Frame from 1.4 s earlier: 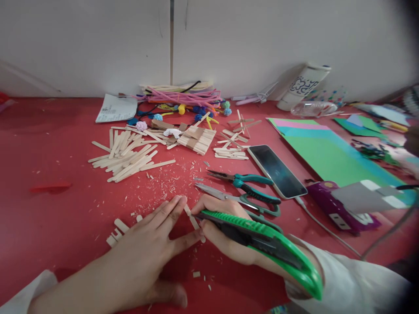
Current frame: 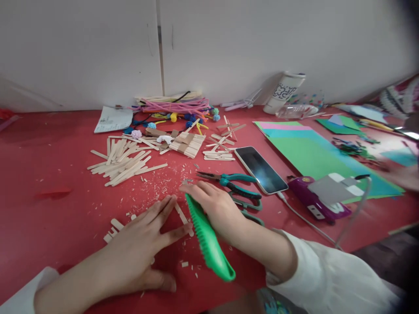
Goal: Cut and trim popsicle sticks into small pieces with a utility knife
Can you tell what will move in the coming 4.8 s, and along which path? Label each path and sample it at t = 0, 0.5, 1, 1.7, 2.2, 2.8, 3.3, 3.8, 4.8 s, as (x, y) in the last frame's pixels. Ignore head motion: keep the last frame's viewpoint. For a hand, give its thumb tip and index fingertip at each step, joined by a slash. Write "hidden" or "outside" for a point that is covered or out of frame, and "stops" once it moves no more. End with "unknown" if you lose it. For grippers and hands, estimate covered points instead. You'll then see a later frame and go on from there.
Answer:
green utility knife: (208, 237) (198, 220) (198, 220) (198, 220) (198, 220) (199, 216) (247, 194) (241, 205) (238, 223)
left hand: (171, 290)/(187, 227) (169, 286)/(183, 227) (181, 291)/(186, 225) (179, 290)/(185, 226) (180, 290)/(185, 226) (175, 292)/(187, 229) stops
right hand: (192, 203)/(180, 194) (238, 160)/(252, 151) (238, 161)/(254, 146) (238, 160)/(256, 147) (239, 161)/(256, 148) (188, 215)/(177, 195) (224, 166)/(197, 171) (194, 211)/(190, 212) (192, 214)/(185, 217)

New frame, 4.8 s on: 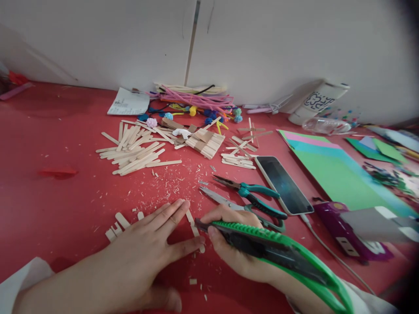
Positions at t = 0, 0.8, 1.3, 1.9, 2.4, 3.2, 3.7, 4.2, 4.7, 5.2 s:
green utility knife: (270, 249) (267, 263) (265, 235) (268, 246) (267, 251) (248, 275) (255, 277) (262, 266) (262, 267) (259, 223)
right hand: (211, 226)/(203, 228) (212, 230)/(203, 233) (209, 221)/(207, 223) (211, 219)/(205, 224) (210, 221)/(202, 223) (204, 235)/(203, 245) (212, 235)/(201, 243) (210, 230)/(203, 234) (208, 229)/(202, 232) (206, 215)/(207, 215)

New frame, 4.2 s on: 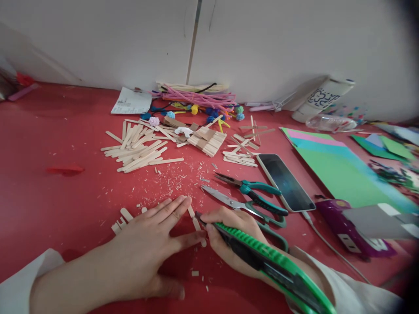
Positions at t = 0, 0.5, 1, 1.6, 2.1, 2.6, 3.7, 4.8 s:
green utility knife: (262, 259) (261, 259) (260, 218) (264, 228) (274, 255) (268, 256) (267, 248) (268, 244)
right hand: (211, 224)/(205, 228) (210, 223)/(204, 226) (208, 211)/(209, 211) (211, 216)/(210, 217) (211, 222)/(205, 225) (210, 223)/(204, 225) (209, 218)/(204, 221) (245, 242)/(246, 253)

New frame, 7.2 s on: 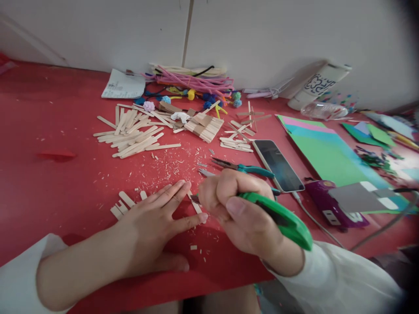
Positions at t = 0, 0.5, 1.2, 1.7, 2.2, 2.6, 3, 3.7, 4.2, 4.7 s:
green utility knife: (257, 204) (276, 195) (261, 198) (258, 212) (263, 201) (267, 202) (263, 202) (265, 206) (263, 217) (259, 204)
right hand: (220, 202)/(240, 224) (247, 181)/(265, 204) (236, 190)/(249, 211) (224, 206)/(245, 225) (236, 205)/(255, 221) (244, 195)/(258, 218) (239, 198)/(253, 219) (240, 202)/(252, 224) (227, 220)/(251, 233) (230, 200)/(250, 219)

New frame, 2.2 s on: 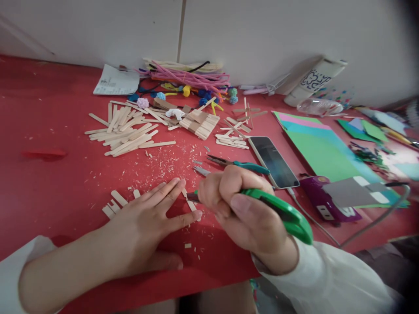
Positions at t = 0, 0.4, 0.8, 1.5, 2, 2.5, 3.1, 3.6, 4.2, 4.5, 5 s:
green utility knife: (255, 199) (259, 200) (256, 199) (258, 204) (255, 215) (251, 201) (261, 200) (257, 204) (248, 185) (253, 187) (253, 193)
right hand: (228, 203)/(247, 219) (235, 193)/(250, 216) (231, 196)/(246, 218) (232, 200)/(244, 222) (218, 219)/(243, 231) (222, 198)/(242, 217) (238, 195)/(253, 215) (229, 204)/(245, 222) (237, 178)/(252, 199) (240, 184)/(254, 205) (235, 190)/(249, 213)

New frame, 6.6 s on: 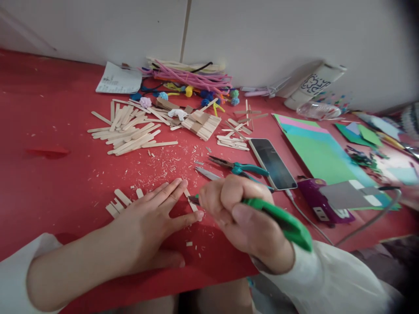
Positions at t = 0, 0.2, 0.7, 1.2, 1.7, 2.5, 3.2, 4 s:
green utility knife: (255, 208) (258, 213) (298, 196) (289, 175) (246, 178) (258, 185) (251, 201) (251, 209)
scored wooden popsicle stick: (192, 205) (194, 205) (192, 204) (188, 208) (164, 185) (188, 202) stops
left hand: (177, 259)/(201, 216) (177, 258)/(200, 215) (176, 261)/(199, 216) (173, 197)/(169, 197) (173, 199)/(162, 174) (175, 257)/(191, 207) (173, 264)/(192, 210) (171, 266)/(193, 209)
right hand: (232, 199)/(244, 220) (235, 208)/(250, 225) (302, 195)/(296, 213) (252, 167)/(284, 169) (214, 178)/(217, 181) (207, 181)/(202, 177) (204, 191)/(197, 190) (203, 193)/(197, 193)

